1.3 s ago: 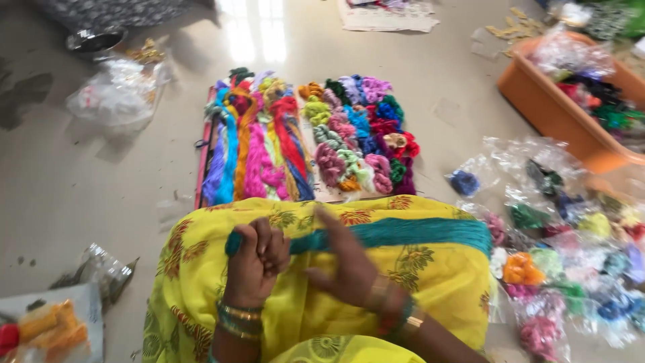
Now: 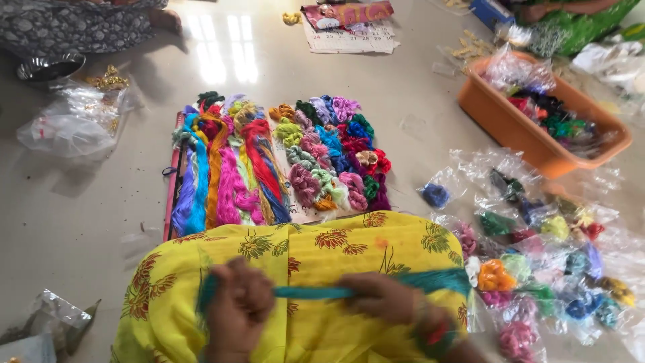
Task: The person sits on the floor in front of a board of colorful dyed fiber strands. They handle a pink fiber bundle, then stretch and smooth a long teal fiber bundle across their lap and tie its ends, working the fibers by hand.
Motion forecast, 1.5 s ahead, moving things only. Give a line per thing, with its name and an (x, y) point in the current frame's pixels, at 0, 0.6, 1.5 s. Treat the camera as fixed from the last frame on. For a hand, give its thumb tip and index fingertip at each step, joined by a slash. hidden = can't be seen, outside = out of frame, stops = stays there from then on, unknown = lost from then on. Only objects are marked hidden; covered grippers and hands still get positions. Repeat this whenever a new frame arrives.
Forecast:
long teal fiber bundle: (338, 292) (315, 275) (308, 270)
left hand: (215, 265)/(239, 292) (207, 257)/(228, 281) (184, 252)/(206, 272)
right hand: (355, 307)/(339, 287) (345, 262)/(349, 226) (368, 260)/(367, 228)

